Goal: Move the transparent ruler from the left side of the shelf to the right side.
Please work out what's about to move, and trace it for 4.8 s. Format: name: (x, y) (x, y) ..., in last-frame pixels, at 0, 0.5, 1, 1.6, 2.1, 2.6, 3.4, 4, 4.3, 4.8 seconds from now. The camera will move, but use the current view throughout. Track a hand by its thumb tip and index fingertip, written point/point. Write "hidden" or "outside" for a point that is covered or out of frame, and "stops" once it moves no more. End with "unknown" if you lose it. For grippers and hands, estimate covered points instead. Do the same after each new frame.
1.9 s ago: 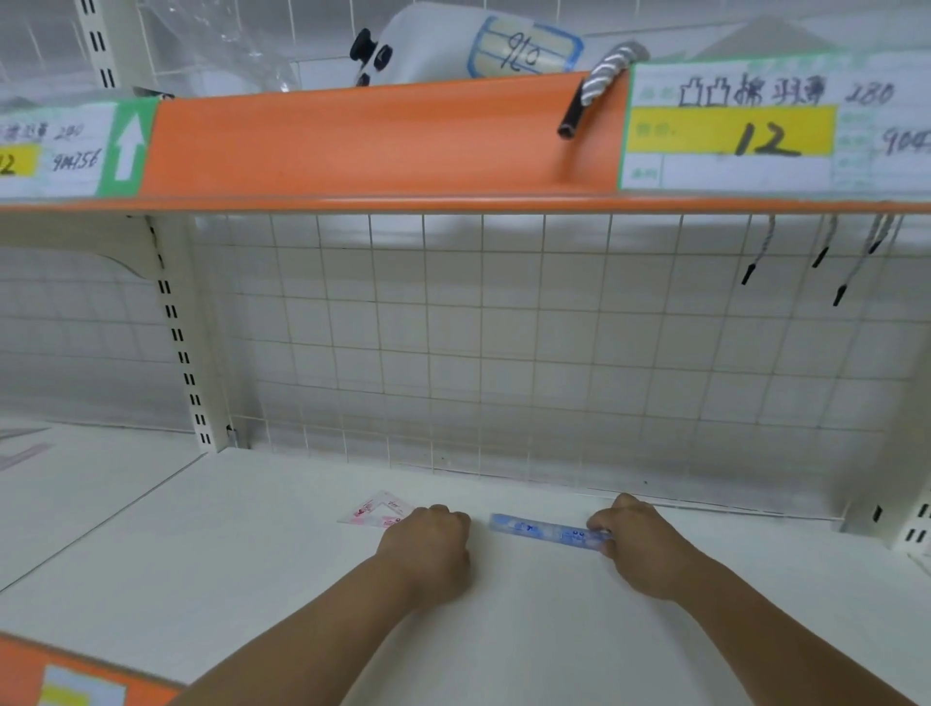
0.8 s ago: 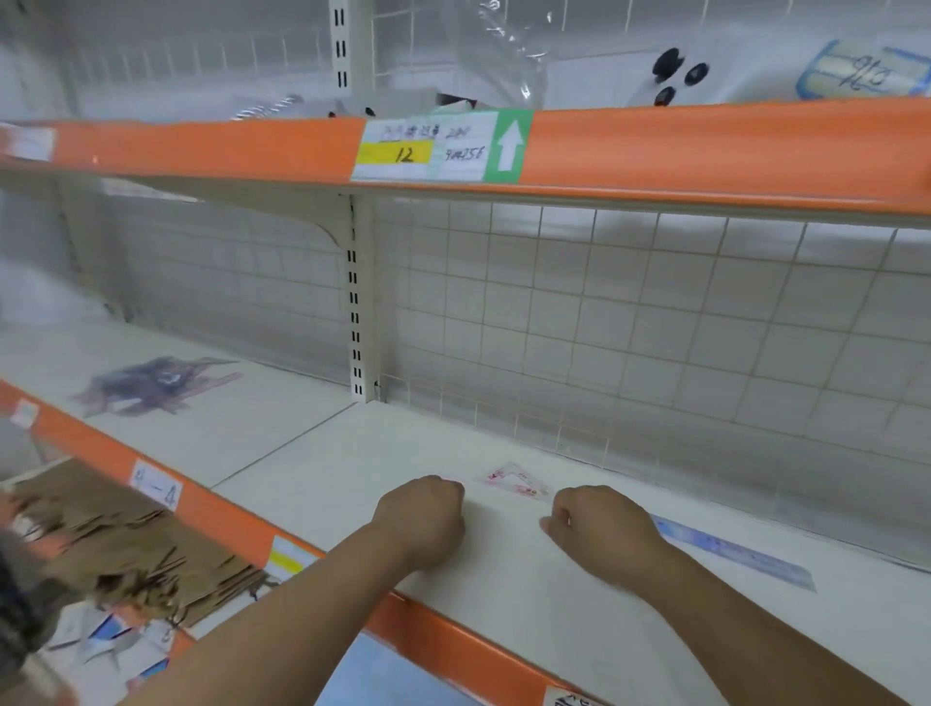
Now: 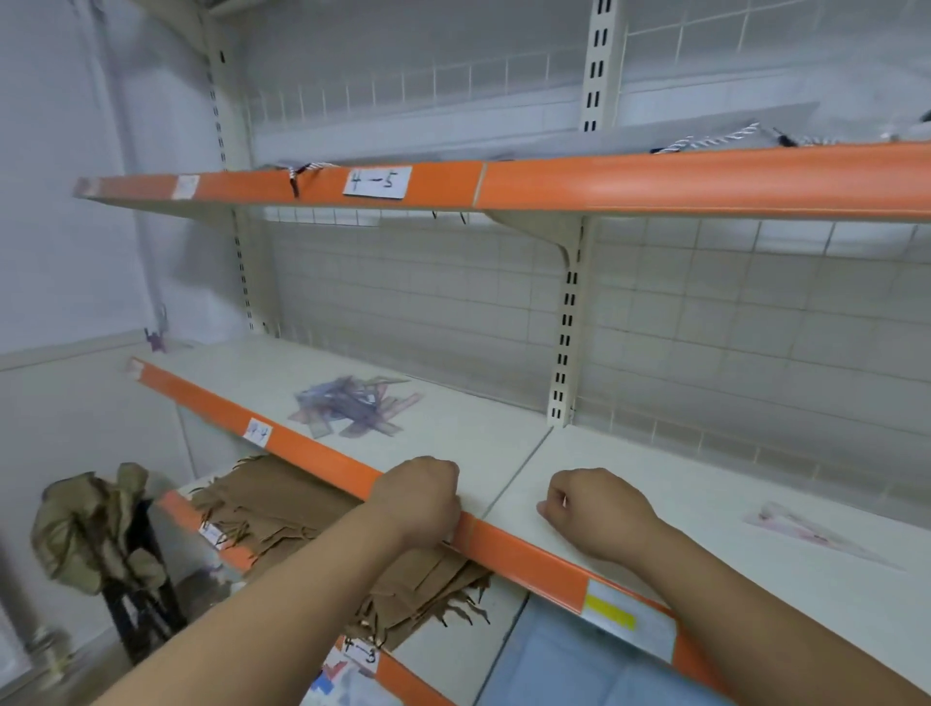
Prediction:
transparent straight ruler: hidden hidden hidden (340, 400) (332, 394) (335, 388) (321, 368) stops
left hand: (450, 484)/(445, 484) (403, 432)/(396, 438) (361, 397)/(386, 378) (311, 382)/(318, 384) (303, 373)/(310, 378) (298, 372)/(307, 378) (310, 364)/(317, 363) (309, 366)/(312, 356) (310, 367)/(316, 357) (305, 356)/(312, 352)
right hand: (539, 495)/(559, 510) (458, 441)/(473, 450) (412, 409)/(425, 417) (370, 399)/(367, 407) (352, 407)/(367, 404) (357, 406)/(369, 395) (355, 378)/(357, 379) (346, 376)/(355, 356) (349, 377)/(359, 358) (337, 378)/(351, 362)

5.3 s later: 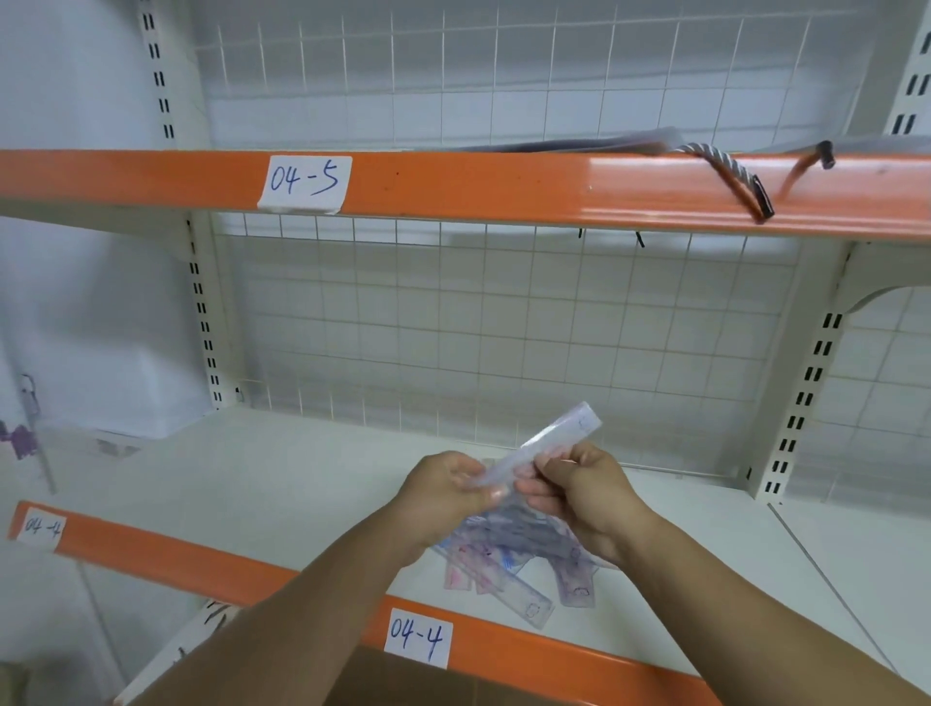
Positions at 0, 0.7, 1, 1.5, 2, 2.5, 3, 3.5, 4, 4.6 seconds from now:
transparent straight ruler: (535, 448) (508, 497) (521, 510) (589, 572) (718, 622) outside outside outside outside outside
left hand: (504, 491)/(486, 467) (483, 495)/(473, 485) (476, 550)/(463, 472) (490, 548)/(505, 537) (588, 588)/(591, 537) (884, 704)/(855, 651) outside outside outside outside
right hand: (534, 458)/(522, 460) (559, 505)/(543, 478) (584, 513)/(574, 506) (647, 587)/(631, 554) (781, 633)/(763, 600) outside outside outside outside outside

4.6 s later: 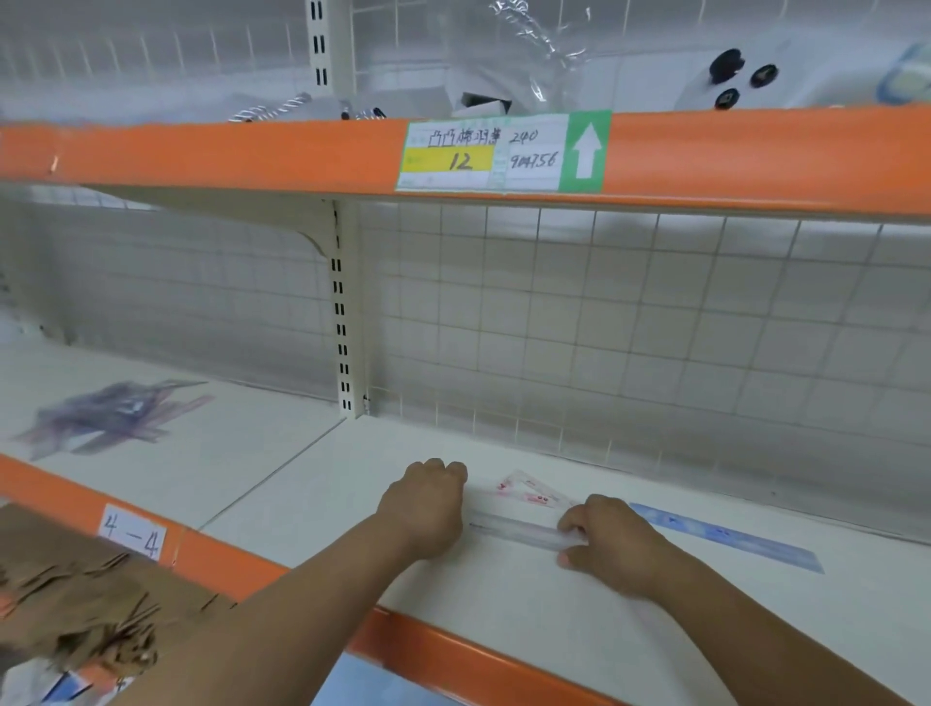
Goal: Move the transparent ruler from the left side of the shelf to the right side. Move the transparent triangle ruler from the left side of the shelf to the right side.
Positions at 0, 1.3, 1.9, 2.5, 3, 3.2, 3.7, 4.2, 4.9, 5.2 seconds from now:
transparent straight ruler: (524, 531) hidden (496, 533) stops
transparent straight ruler: hidden hidden hidden hidden hidden hidden (87, 409) (107, 414) (71, 376) (56, 377)
left hand: (441, 498)/(453, 476) (363, 529)/(370, 524) outside outside outside outside (27, 401)/(37, 406) (39, 403)/(48, 406) (47, 357)/(44, 363) (41, 345)/(29, 353)
right hand: (550, 550)/(551, 519) (457, 543)/(460, 518) (147, 530)/(170, 503) outside/(29, 461) (44, 418)/(59, 420) (79, 414)/(87, 414) (92, 414)/(116, 411) (121, 419)/(135, 407) (81, 386)/(95, 369) (60, 378)/(70, 377)

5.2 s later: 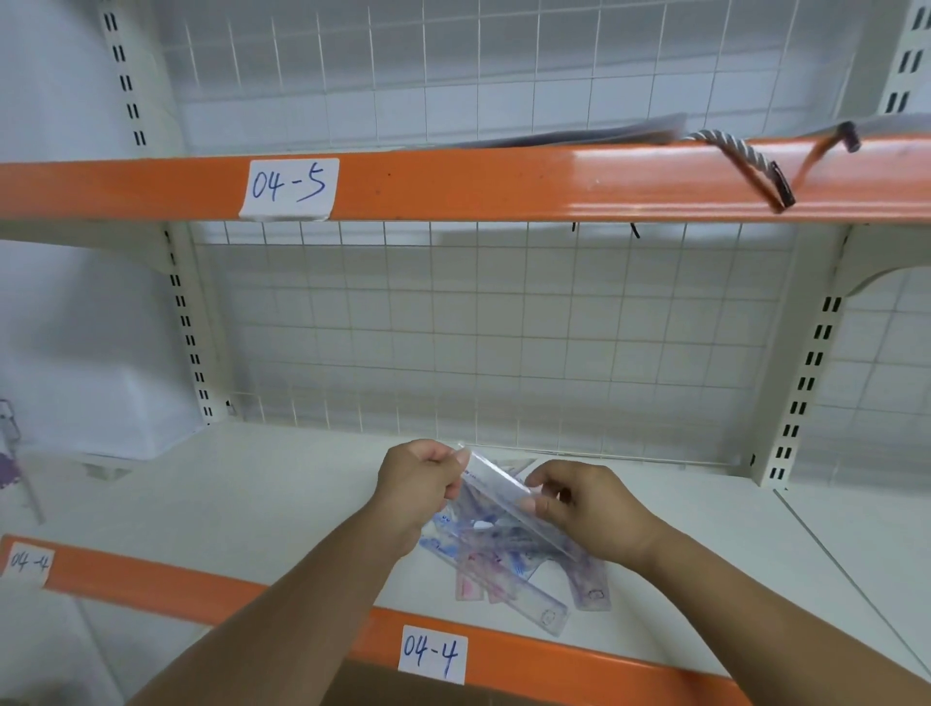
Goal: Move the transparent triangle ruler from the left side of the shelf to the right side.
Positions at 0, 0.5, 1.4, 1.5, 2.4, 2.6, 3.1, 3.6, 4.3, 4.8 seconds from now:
transparent straight ruler: (516, 498) (535, 462) (507, 495) (510, 498) (612, 556) (661, 564) outside outside outside outside
left hand: (465, 451)/(465, 465) (504, 523)/(500, 522) (444, 518)/(446, 499) (434, 518)/(440, 498) (518, 541)/(522, 526) (547, 546)/(552, 533) (803, 629)/(771, 601) outside outside outside
right hand: (521, 498)/(522, 493) (540, 471)/(542, 469) (544, 499)/(529, 460) (547, 501)/(528, 466) (649, 565)/(641, 517) (699, 578)/(689, 522) outside outside outside outside

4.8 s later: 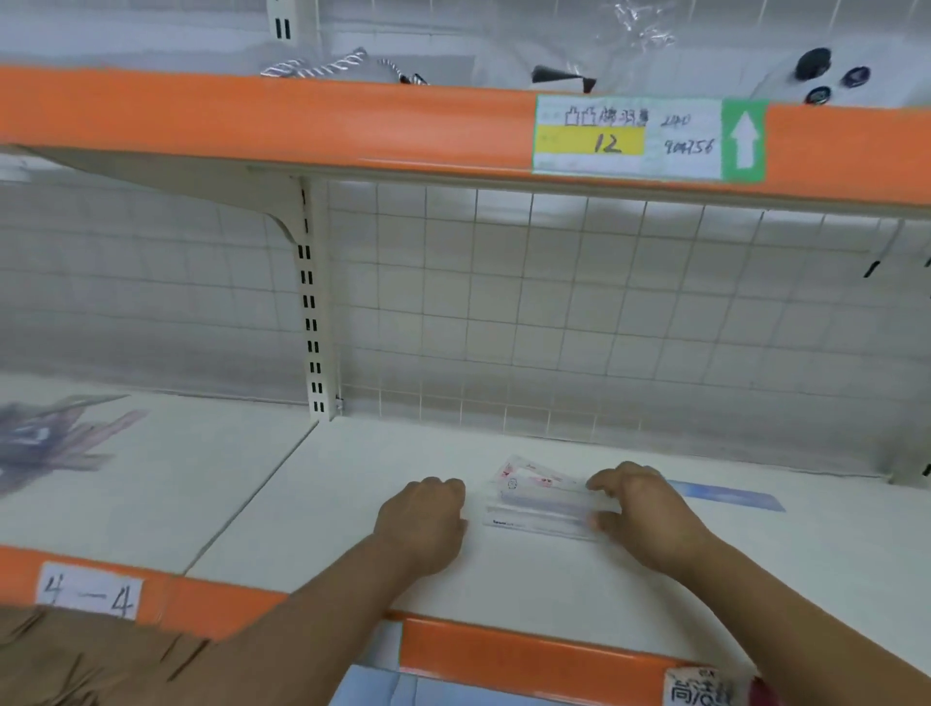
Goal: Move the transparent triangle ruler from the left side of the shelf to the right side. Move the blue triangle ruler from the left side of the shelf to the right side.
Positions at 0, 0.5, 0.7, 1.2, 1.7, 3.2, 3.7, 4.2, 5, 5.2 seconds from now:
transparent straight ruler: (557, 499) (535, 507) (536, 518) (539, 524) (537, 522) hidden hidden hidden hidden hidden
left hand: (462, 510)/(454, 498) (455, 504)/(445, 488) (451, 499)/(442, 484) (454, 498)/(442, 482) (448, 501)/(436, 486) outside outside outside outside outside
right hand: (590, 509)/(581, 475) (557, 527)/(557, 497) (559, 533)/(557, 505) (561, 532)/(560, 516) (554, 531)/(551, 502) (26, 593)/(55, 567) outside outside outside outside

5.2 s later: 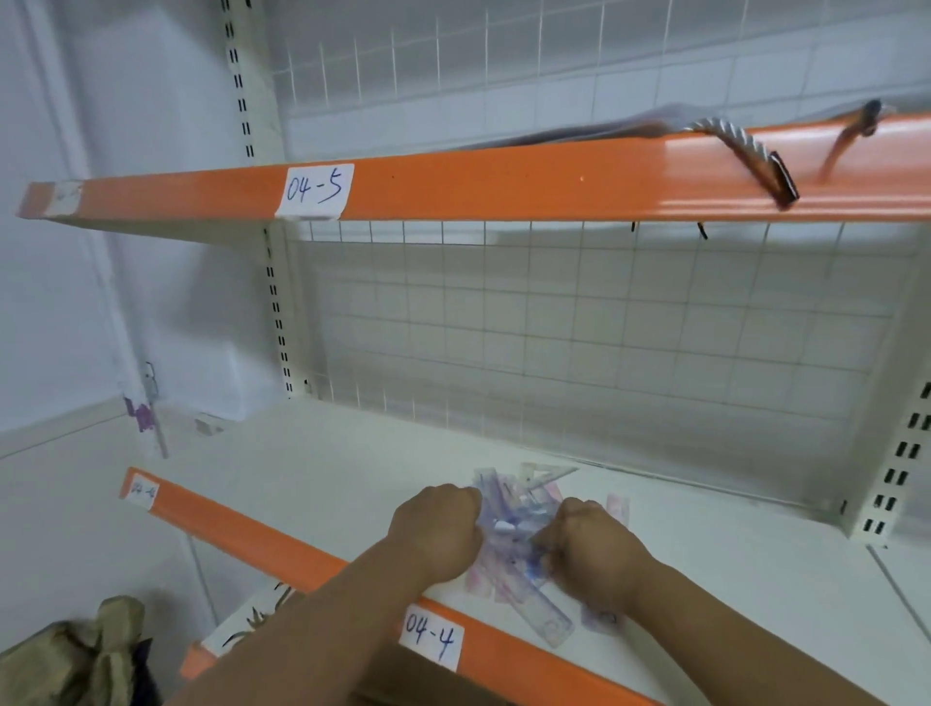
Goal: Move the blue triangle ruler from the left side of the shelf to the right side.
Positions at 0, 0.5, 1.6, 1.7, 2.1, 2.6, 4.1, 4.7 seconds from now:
transparent triangle ruler: hidden hidden (527, 534) (527, 534) (527, 533) (540, 535) outside outside
left hand: (474, 517)/(474, 502) (476, 510)/(475, 502) (470, 511)/(472, 499) (470, 513)/(472, 498) (468, 512)/(469, 501) (482, 517)/(481, 506) outside outside
right hand: (547, 561)/(534, 566) (548, 559)/(548, 552) (535, 574)/(553, 523) (538, 575)/(553, 526) (539, 572)/(549, 518) (562, 554)/(561, 543) outside outside

